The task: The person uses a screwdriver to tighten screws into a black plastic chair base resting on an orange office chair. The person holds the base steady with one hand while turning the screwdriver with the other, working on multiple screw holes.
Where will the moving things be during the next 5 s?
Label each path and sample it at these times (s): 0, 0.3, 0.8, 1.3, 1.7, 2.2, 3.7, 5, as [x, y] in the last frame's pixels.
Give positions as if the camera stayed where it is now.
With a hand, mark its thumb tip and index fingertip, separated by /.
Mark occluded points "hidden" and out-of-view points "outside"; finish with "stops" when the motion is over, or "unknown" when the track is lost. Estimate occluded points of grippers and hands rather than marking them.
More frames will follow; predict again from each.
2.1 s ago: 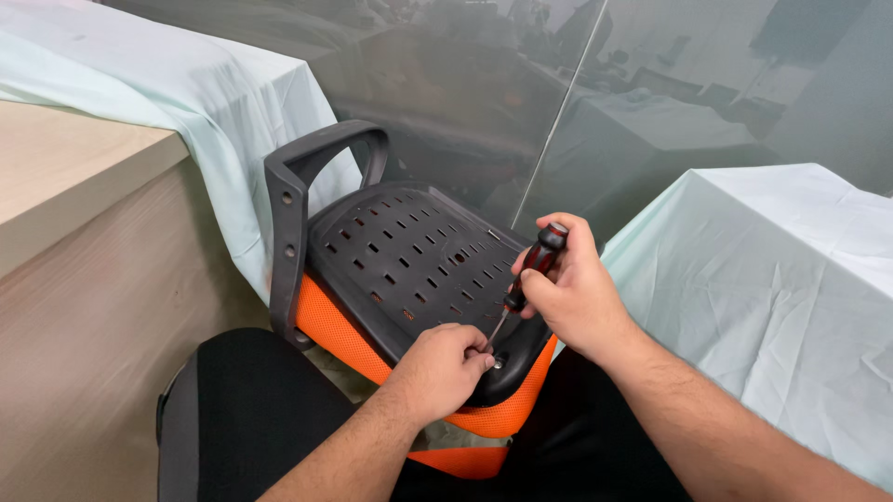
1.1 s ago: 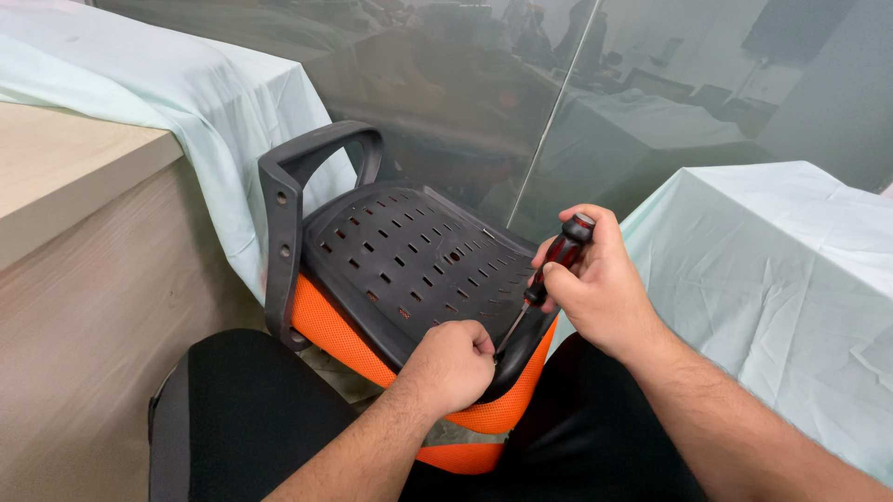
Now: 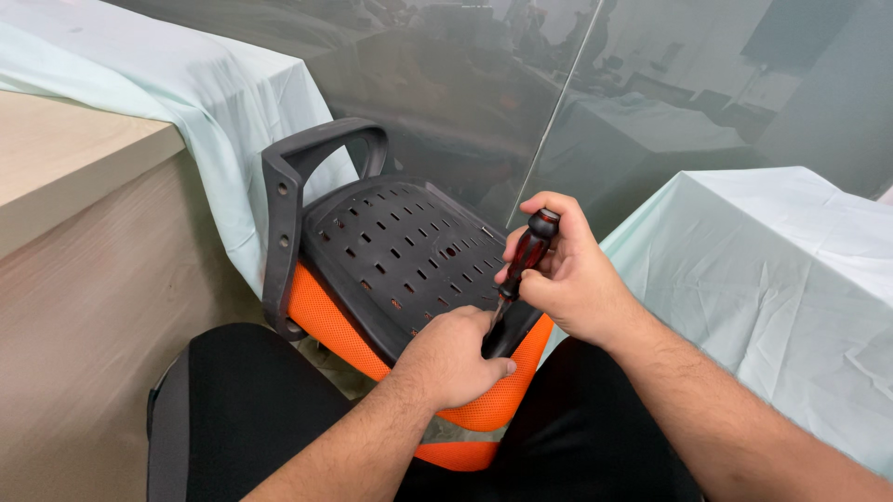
left hand: [509, 371]/[495, 341] [513, 380]/[497, 352] [520, 286]/[526, 291] [532, 296]/[524, 290] [535, 298]/[527, 289] [534, 290]/[526, 269] [536, 280]/[530, 268] [541, 287]/[528, 271]
right hand: [528, 280]/[523, 207] [521, 249]/[517, 210] [535, 264]/[520, 215] [546, 238]/[522, 221] [550, 238]/[526, 222] [547, 229]/[527, 217] stops

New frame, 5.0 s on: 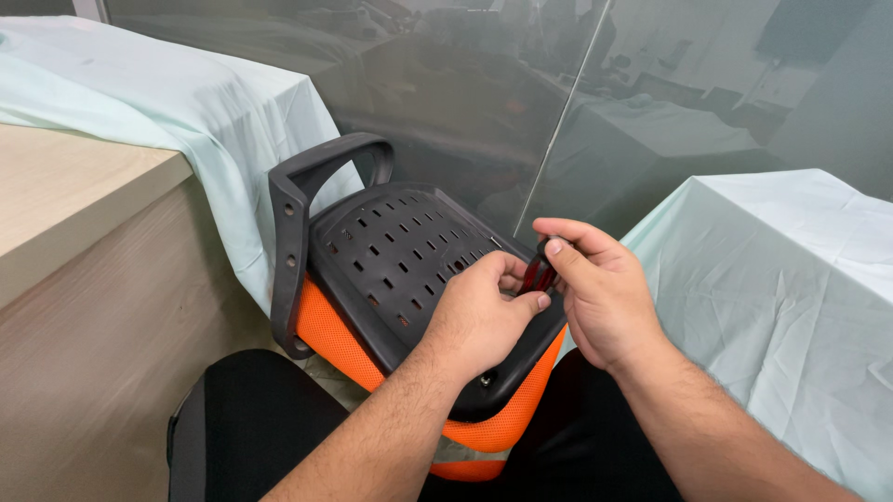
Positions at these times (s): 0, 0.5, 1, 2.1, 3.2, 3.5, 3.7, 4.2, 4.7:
right hand: [553, 240]/[536, 223] [565, 244]/[546, 221] [570, 244]/[544, 228] [566, 241]/[543, 219] [563, 239]/[547, 213] [555, 236]/[538, 218] [567, 239]/[544, 221] [555, 240]/[536, 222] [552, 235]/[532, 218]

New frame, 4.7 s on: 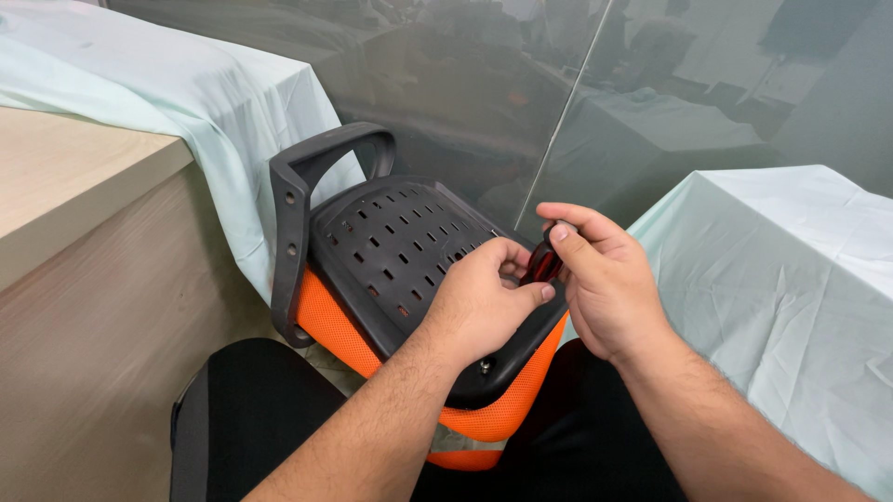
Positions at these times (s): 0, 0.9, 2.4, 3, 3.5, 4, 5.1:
right hand: [557, 224]/[537, 207] [573, 235]/[552, 210] [565, 226]/[544, 208] [581, 232]/[555, 216] [563, 230]/[545, 206] [569, 229]/[556, 202] [560, 227]/[542, 205]

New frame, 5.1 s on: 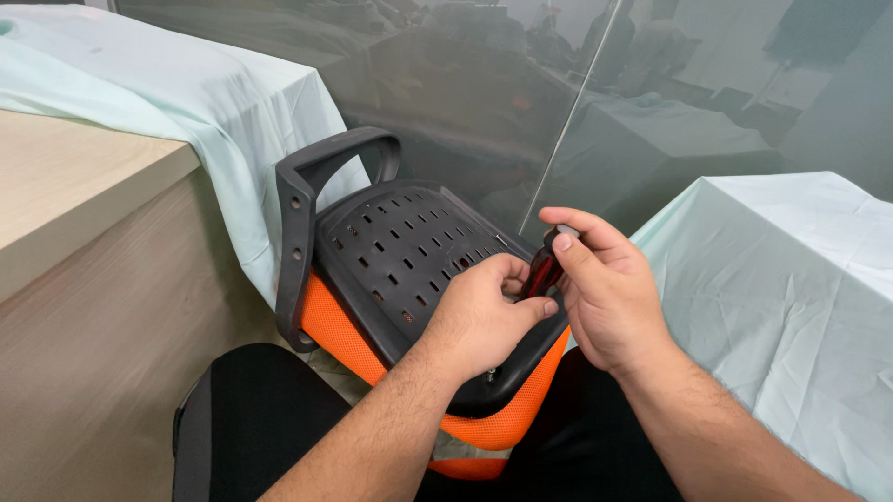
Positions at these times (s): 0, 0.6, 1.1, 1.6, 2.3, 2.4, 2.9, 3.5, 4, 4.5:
small metal screw: [491, 374] [487, 373] [486, 374] [490, 374] [484, 373] [486, 372] [487, 369] hidden hidden [488, 352]
left hand: [552, 304]/[536, 283] [539, 297]/[541, 279] [540, 298]/[529, 278] [540, 304]/[526, 285] [544, 287]/[540, 276] [543, 290]/[536, 275] [546, 306]/[529, 282] [492, 370]/[483, 367] [495, 374]/[482, 364] [492, 363]/[492, 355]
right hand: [563, 234]/[545, 212] [573, 234]/[555, 212] [569, 246]/[545, 217] [563, 240]/[542, 223] [575, 237]/[564, 203] [578, 238]/[558, 212] [562, 236]/[551, 206] stops

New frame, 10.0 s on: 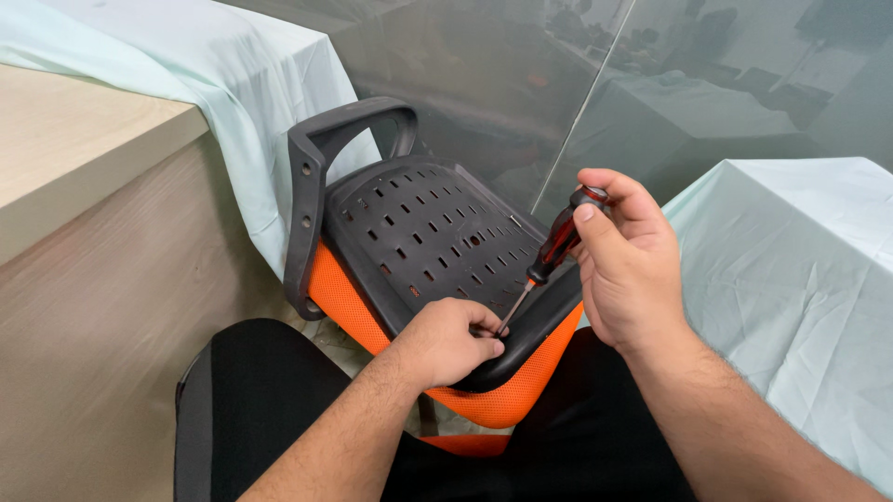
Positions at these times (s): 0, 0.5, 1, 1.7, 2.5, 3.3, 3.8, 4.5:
right hand: [583, 204]/[583, 171] [597, 212]/[589, 178] [579, 208]/[581, 169] [583, 209]/[584, 170] [578, 209]/[577, 171] [571, 205]/[571, 164] [579, 215]/[573, 171] [560, 217]/[576, 157]

